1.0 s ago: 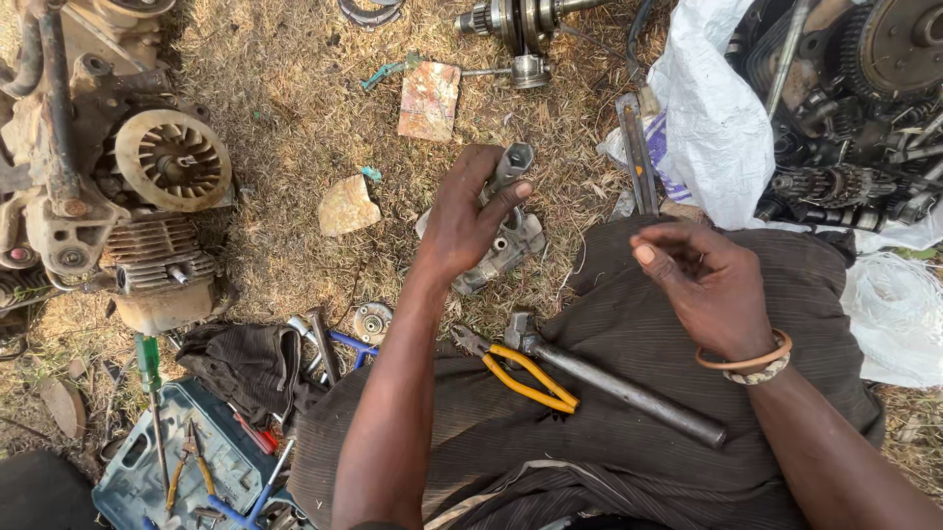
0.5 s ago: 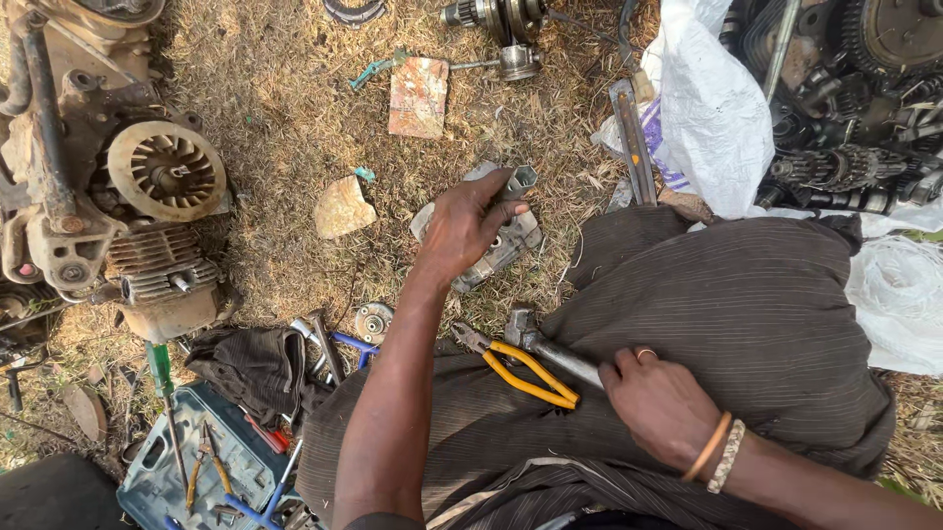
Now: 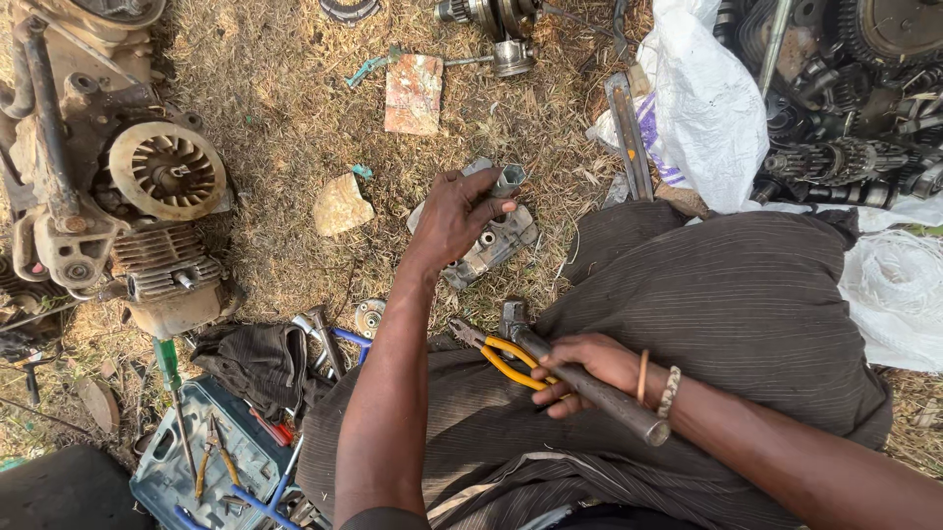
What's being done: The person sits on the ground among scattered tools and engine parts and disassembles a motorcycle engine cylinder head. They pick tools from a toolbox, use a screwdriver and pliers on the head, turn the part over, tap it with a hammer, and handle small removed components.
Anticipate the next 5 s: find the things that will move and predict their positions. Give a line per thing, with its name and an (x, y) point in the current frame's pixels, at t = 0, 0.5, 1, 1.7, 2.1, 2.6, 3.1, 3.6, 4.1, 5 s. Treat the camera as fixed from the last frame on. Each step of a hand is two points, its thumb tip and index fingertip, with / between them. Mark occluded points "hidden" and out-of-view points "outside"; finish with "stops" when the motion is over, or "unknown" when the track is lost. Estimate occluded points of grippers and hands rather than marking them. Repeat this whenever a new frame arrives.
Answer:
steel hammer: (575, 377) (737, 289) (736, 192) (631, 250) stops
metal socket tube: (505, 181) (509, 182) (459, 158) (526, 190) (576, 114) (575, 103) (552, 140) (506, 175) (499, 203) (488, 249)
left hand: (516, 205)/(508, 193) (514, 207)/(510, 171) (488, 178)/(484, 154) (502, 196)/(501, 199) (542, 145)/(546, 128) (578, 132)/(571, 114) (580, 161)/(555, 154) (493, 217)/(508, 157) (424, 237)/(491, 216) (497, 293)/(481, 195)
right hand: (550, 361)/(542, 368) (687, 367)/(730, 275) (667, 250)/(682, 225) (605, 251)/(606, 241) (599, 250)/(602, 239) (606, 245)/(608, 236) (605, 245)/(608, 237) (612, 240)/(612, 235) stops

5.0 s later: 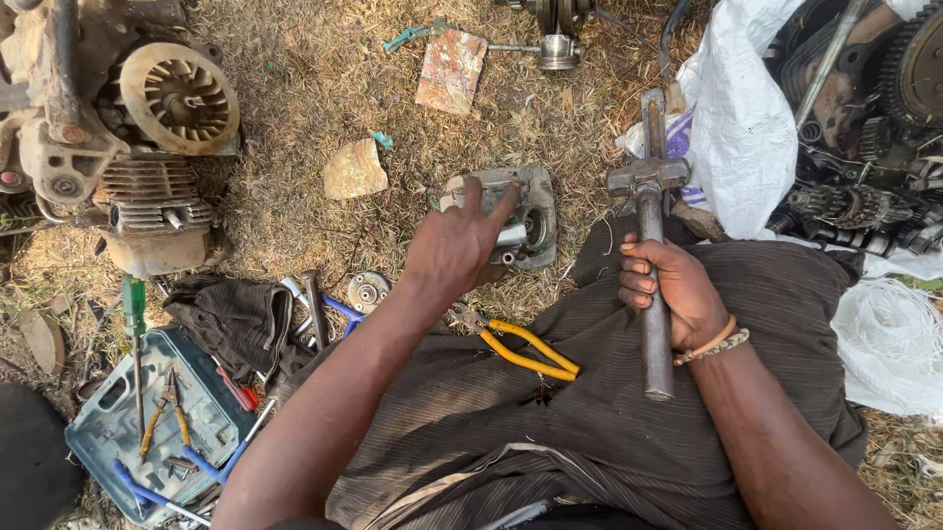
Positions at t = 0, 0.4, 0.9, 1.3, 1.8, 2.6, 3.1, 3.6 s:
steel hammer: (653, 259) (650, 258) (651, 259) (653, 262) (728, 269) (607, 263) (576, 275) (576, 275)
metal socket tube: (507, 236) (502, 139) (526, 186) (532, 190) (536, 192) (434, 147) (438, 138) (438, 138)
small valve spring: hidden (518, 208) (518, 208) (518, 208) (518, 208) (518, 208) (520, 211) (615, 189)
left hand: (508, 281)/(510, 181) (538, 159)/(504, 162) (541, 206)/(532, 186) (542, 212)/(538, 188) (540, 216)/(542, 186) (453, 155)/(451, 155) stops
right hand: (632, 248)/(629, 242) (629, 247)/(627, 242) (626, 249)/(626, 244) (626, 258)/(626, 249) (639, 306)/(653, 281) (576, 264)/(597, 224) (523, 223)/(516, 200) (617, 207)/(628, 189)

